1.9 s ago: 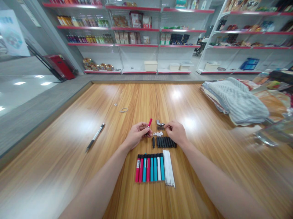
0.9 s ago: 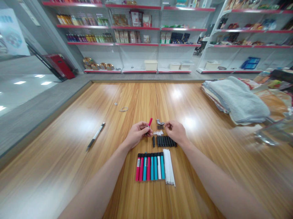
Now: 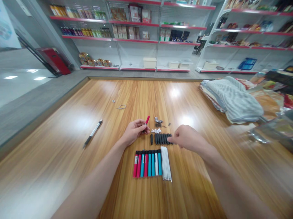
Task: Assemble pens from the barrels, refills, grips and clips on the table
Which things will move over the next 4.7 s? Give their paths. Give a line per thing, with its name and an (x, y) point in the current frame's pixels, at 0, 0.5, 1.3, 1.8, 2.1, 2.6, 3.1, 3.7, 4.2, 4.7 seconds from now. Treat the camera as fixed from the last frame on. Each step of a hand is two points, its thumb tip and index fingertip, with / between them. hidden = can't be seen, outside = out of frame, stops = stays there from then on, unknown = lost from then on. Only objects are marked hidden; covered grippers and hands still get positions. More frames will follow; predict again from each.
white pen refill: hidden hidden hidden hidden hidden hidden hidden (170, 164) (170, 166) (180, 164)
right hand: (169, 138)/(178, 145) (168, 159)/(178, 161) (164, 128)/(166, 130) (164, 129)/(165, 130) (163, 129)/(166, 130) (164, 129)/(166, 130) (167, 144)/(177, 147) (169, 156)/(175, 152) (168, 158)/(178, 156) (178, 155)/(176, 151)

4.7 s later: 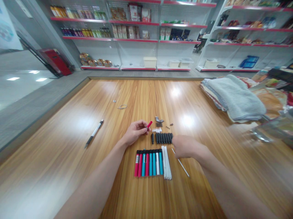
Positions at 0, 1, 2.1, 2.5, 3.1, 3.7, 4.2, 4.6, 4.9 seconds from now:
left hand: (149, 130)/(148, 128) (149, 130)/(148, 128) (148, 129)/(148, 128) (148, 128)/(149, 126) (152, 130)/(153, 127) (151, 129)/(152, 129) (149, 128)/(149, 129) (152, 126)/(151, 128) (154, 132)/(154, 133)
right hand: (179, 155)/(177, 150) (168, 131)/(171, 135) (170, 124)/(170, 126) (168, 125)/(168, 126) (162, 125)/(162, 125) (168, 122)/(168, 123) (166, 124)/(166, 124) (157, 131)/(156, 128) (157, 134)/(155, 132)

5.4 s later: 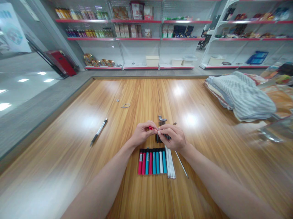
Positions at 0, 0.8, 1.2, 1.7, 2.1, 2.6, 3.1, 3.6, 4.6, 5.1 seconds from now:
white pen refill: (181, 162) (181, 162) (181, 162) (181, 162) (181, 162) (181, 162) (181, 162) (181, 162) (182, 162) (179, 155)
right hand: (161, 135)/(160, 134) (162, 130)/(159, 128) (160, 131)/(160, 129) (162, 131)/(161, 129) (161, 131)/(160, 130) (162, 131)/(159, 129) (179, 117)/(177, 115) (185, 155)/(189, 157) (183, 158)/(186, 159) (182, 152)/(182, 154)

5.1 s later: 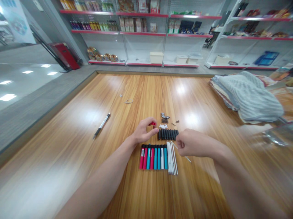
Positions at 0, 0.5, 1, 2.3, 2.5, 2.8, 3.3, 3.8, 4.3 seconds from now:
red pen barrel: (152, 123) (152, 126) (151, 126) (155, 121) (155, 122) (155, 123) (157, 123) (159, 127) (153, 121)
white pen refill: (182, 152) (162, 136) (164, 136) (178, 122) (178, 123) (178, 124) (177, 124) (173, 129) (159, 121)
left hand: (159, 130)/(157, 128) (158, 132)/(154, 130) (158, 132)/(155, 131) (156, 123)/(159, 124) (157, 124)/(159, 125) (159, 126)/(158, 127) (159, 126)/(163, 125) (161, 129)/(163, 128) (156, 123)/(159, 123)
right hand: (184, 150)/(184, 151) (159, 135)/(160, 134) (161, 132)/(159, 131) (176, 123)/(177, 124) (175, 124)/(176, 125) (175, 125)/(175, 124) (177, 122)/(170, 121) (169, 129)/(162, 128) (167, 127)/(169, 117)

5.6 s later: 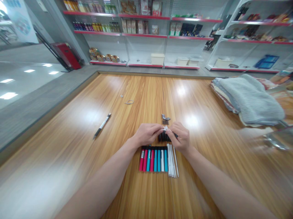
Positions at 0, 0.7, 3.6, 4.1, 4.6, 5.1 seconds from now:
left hand: (162, 132)/(163, 130) (159, 127)/(157, 129) (159, 128)/(156, 131) stops
right hand: (168, 132)/(169, 136) (177, 125)/(177, 125) unknown

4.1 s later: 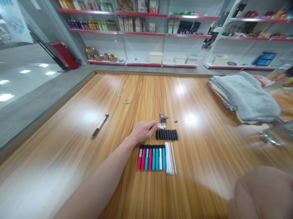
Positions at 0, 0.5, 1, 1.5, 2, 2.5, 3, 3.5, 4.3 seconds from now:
black pen grip: (176, 134) (176, 134) (176, 134) (184, 137) (173, 120) (172, 119) (170, 120) (161, 124) (161, 125)

